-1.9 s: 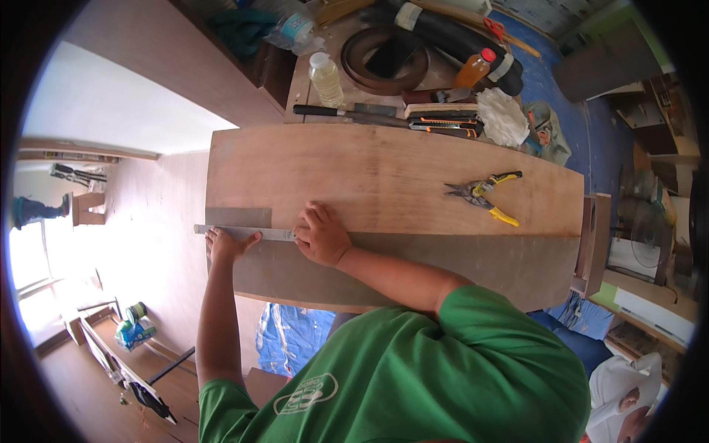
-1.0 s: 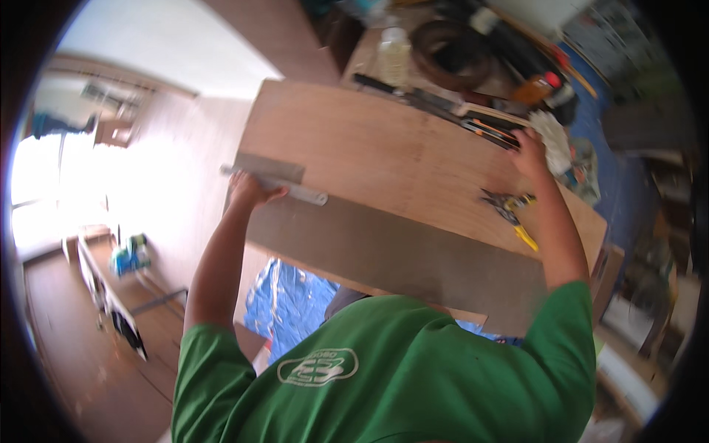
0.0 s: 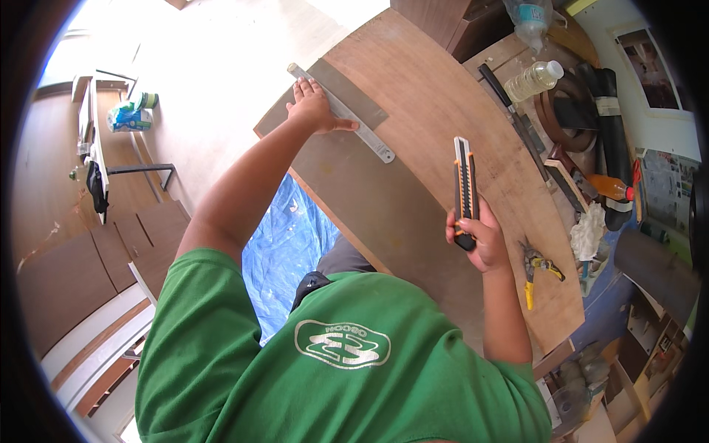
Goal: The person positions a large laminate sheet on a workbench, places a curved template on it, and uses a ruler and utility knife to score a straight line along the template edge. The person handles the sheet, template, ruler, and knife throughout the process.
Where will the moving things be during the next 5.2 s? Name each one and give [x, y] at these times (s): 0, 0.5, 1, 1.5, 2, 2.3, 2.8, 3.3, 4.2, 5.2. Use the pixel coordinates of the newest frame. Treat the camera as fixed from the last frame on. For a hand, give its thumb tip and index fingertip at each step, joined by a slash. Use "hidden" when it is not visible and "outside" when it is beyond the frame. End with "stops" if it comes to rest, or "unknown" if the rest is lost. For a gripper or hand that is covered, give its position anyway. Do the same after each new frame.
black and orange utility knife: [465, 193] [453, 181] [453, 179] [396, 120] [332, 89] [327, 91] [327, 93] [330, 93] [329, 96] [324, 96]
right hand: [462, 221]/[459, 194] [452, 197]/[447, 192] [464, 187]/[451, 200] [408, 131]/[404, 132] [346, 94]/[356, 102] [339, 92]/[349, 98] [340, 94]/[349, 99] [341, 96]/[349, 98] stops

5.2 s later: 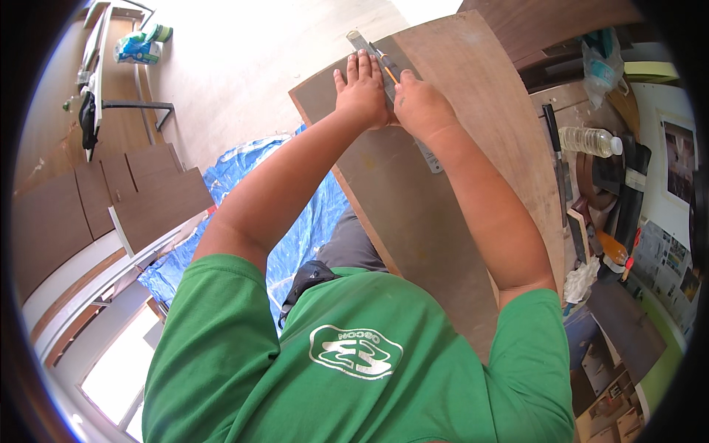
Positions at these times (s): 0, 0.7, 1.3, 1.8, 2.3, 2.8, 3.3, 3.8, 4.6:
black and orange utility knife: [397, 84] [404, 94] [414, 106] [426, 123] [443, 116] [426, 113] stops
left hand: [395, 110]/[370, 56] [402, 118]/[370, 55] [405, 122]/[370, 55] unknown
right hand: [399, 89]/[408, 90] [404, 96]/[412, 97] [414, 110]/[422, 111] [426, 128]/[433, 128] [439, 106]/[443, 102] [413, 96]/[423, 97] stops

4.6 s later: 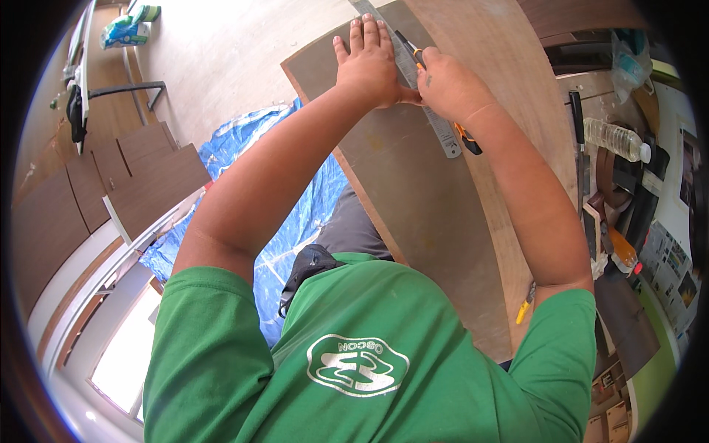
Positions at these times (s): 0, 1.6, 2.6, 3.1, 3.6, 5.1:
black and orange utility knife: [438, 91] [444, 110] [456, 123] [456, 130] [460, 140] [479, 183]
right hand: [423, 71]/[433, 71] [432, 92]/[440, 91] [443, 104]/[454, 105] [446, 110]/[455, 111] [450, 121]/[460, 121] [468, 165]/[476, 163]

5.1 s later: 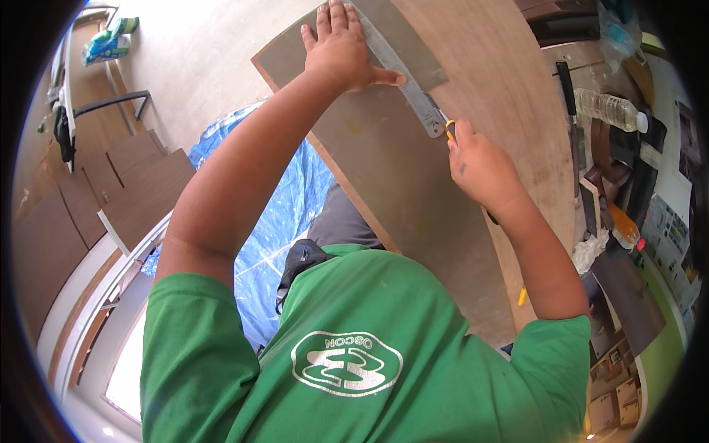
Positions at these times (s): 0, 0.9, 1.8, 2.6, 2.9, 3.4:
black and orange utility knife: [466, 162] [444, 105] [395, 44] [395, 44] [395, 44] hidden
right hand: [453, 144]/[462, 142] [431, 86]/[439, 72] [377, 23]/[383, 19] stops

